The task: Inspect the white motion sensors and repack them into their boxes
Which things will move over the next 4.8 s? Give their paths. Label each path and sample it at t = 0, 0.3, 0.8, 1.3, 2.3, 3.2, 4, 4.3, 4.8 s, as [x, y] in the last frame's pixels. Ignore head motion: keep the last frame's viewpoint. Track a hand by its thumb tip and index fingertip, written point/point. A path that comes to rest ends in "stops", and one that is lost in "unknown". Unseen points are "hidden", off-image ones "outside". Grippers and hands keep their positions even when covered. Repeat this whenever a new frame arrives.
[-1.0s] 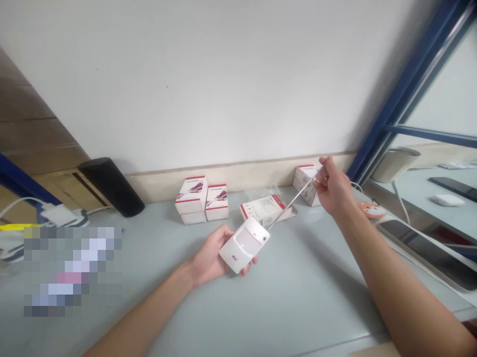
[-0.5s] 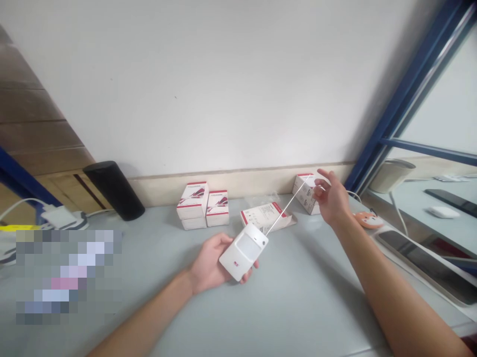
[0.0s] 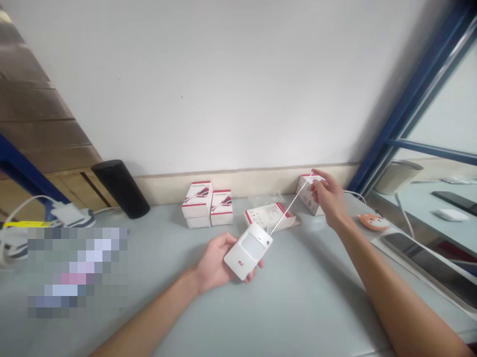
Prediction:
white motion sensor with antenna: [248, 252] [248, 251] [245, 241] [241, 242] stops
left hand: [239, 238]/[261, 250] [239, 237]/[260, 248] [236, 233]/[253, 238] [233, 233]/[251, 237] [230, 230]/[249, 235] stops
right hand: [312, 181]/[311, 171] [307, 186]/[307, 174] [283, 202]/[277, 191] [273, 212]/[263, 209] [265, 220]/[254, 220] [265, 221]/[252, 217] [265, 218]/[252, 216] [275, 203]/[271, 203] [278, 199]/[274, 206]

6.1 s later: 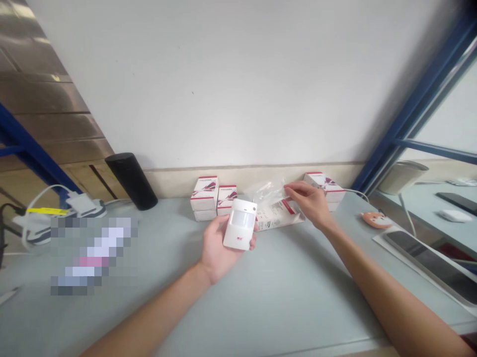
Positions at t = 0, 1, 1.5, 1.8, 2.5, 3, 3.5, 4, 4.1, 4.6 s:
white motion sensor with antenna: [240, 225] [245, 228] [246, 227] [244, 227] [256, 219] [260, 226] [263, 228] [261, 228] [261, 227] [256, 225]
clear plastic bag: [267, 193] [264, 198] [250, 202] [253, 198] [260, 201] [260, 211] [265, 221] [264, 223] [265, 222] [258, 219]
left hand: [233, 216]/[250, 215] [238, 216]/[251, 214] [246, 220]/[244, 215] [233, 213]/[246, 214] [254, 225]/[255, 215] [259, 233]/[258, 222] [263, 245]/[263, 229] [264, 237]/[258, 219] [264, 237]/[257, 217] [265, 238]/[253, 215]
right hand: [287, 188]/[285, 190] [283, 190]/[280, 190] [260, 214]/[253, 210] [252, 232]/[241, 233] [262, 222]/[261, 213] [270, 234]/[268, 225] [273, 246]/[274, 242] [271, 251]/[271, 241] [269, 248]/[271, 239] [261, 249]/[254, 236]

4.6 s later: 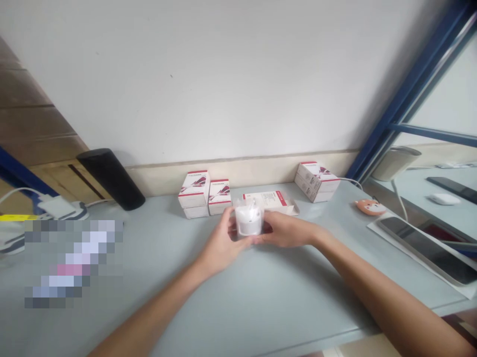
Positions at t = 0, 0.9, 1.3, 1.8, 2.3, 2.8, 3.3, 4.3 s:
white motion sensor with antenna: [249, 219] [229, 208] [236, 197] [240, 212] [239, 214] [237, 218] [238, 204] [293, 169]
clear plastic bag: [249, 214] [226, 206] [237, 197] [240, 212] [239, 212] [238, 217] [237, 203] [293, 167]
left hand: [258, 233]/[245, 209] [229, 206]/[228, 196] [242, 216]/[214, 183] [240, 221]/[239, 205] [234, 206]/[227, 200] [234, 214]/[245, 219] [235, 206]/[237, 221] [255, 212]/[252, 196]
right hand: [254, 244]/[248, 231] [244, 214]/[244, 204] [257, 205]/[261, 200] [261, 210]/[266, 207] [257, 203]/[265, 215] [260, 196]/[264, 209] [260, 199]/[266, 211] [288, 188]/[302, 153]

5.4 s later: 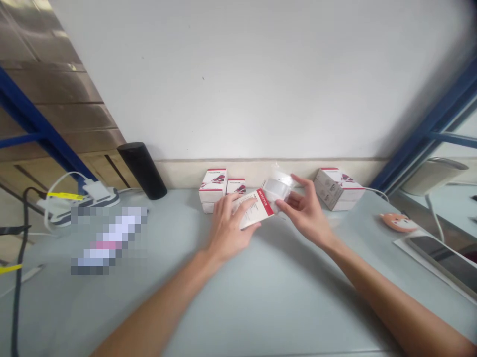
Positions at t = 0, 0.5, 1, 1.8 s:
red and white detector box: [252, 208] [248, 209] [258, 218] [266, 227]
left hand: [254, 220]/[254, 202] [253, 219]/[253, 201] [271, 236]/[249, 194] [272, 234]/[260, 212]
right hand: [277, 201]/[289, 180] [273, 207]/[268, 212] [272, 216]/[276, 199] [282, 201]/[282, 188]

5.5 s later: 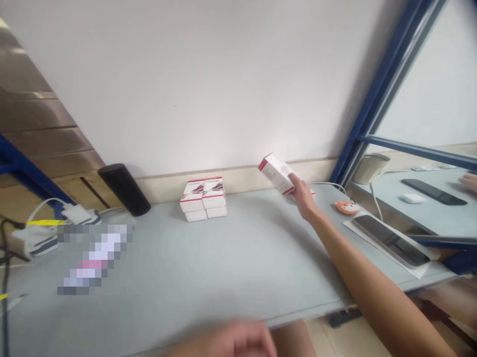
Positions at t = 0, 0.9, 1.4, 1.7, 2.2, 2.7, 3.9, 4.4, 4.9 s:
red and white detector box: [278, 174] [236, 220] [240, 224] [239, 226] [244, 230] [238, 228] [228, 225] [226, 220] [221, 212]
small white mounting bracket: hidden hidden hidden hidden hidden [239, 233] [231, 214] [237, 215] [253, 209]
right hand: [289, 177]/[283, 176] [246, 230]/[241, 211] [250, 234]/[247, 214] [251, 231]/[248, 215] [264, 205]/[257, 209] [256, 205]/[251, 201] [244, 211]/[238, 209] [243, 214]/[244, 212] [260, 208]/[258, 208]

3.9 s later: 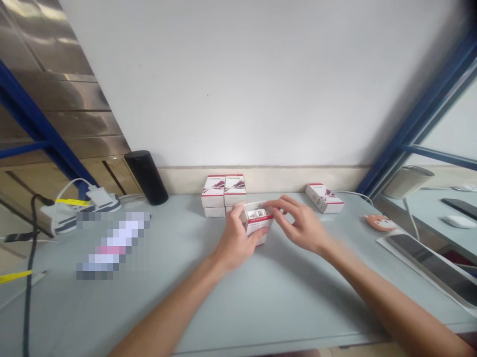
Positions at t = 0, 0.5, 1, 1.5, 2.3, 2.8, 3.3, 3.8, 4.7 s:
red and white detector box: [256, 224] [256, 219] [251, 210] [248, 215] [255, 209] [258, 215] [264, 215] [271, 205] [283, 192]
small white mounting bracket: [259, 212] [268, 214] [275, 209] stops
left hand: [262, 229]/[247, 206] [258, 227]/[261, 219] [247, 219]/[254, 210] [244, 222]/[263, 214] [249, 219]/[256, 207] [254, 225]/[269, 219] [262, 224]/[273, 208] [257, 216]/[276, 200] [284, 193]/[285, 174]
right hand: [274, 211]/[265, 208] [276, 214]/[274, 212] [282, 209]/[279, 209] [271, 225]/[258, 223] [285, 208]/[284, 211] [268, 214]/[263, 219] [272, 207]/[272, 212] [329, 176]/[327, 182] [333, 179]/[332, 182]

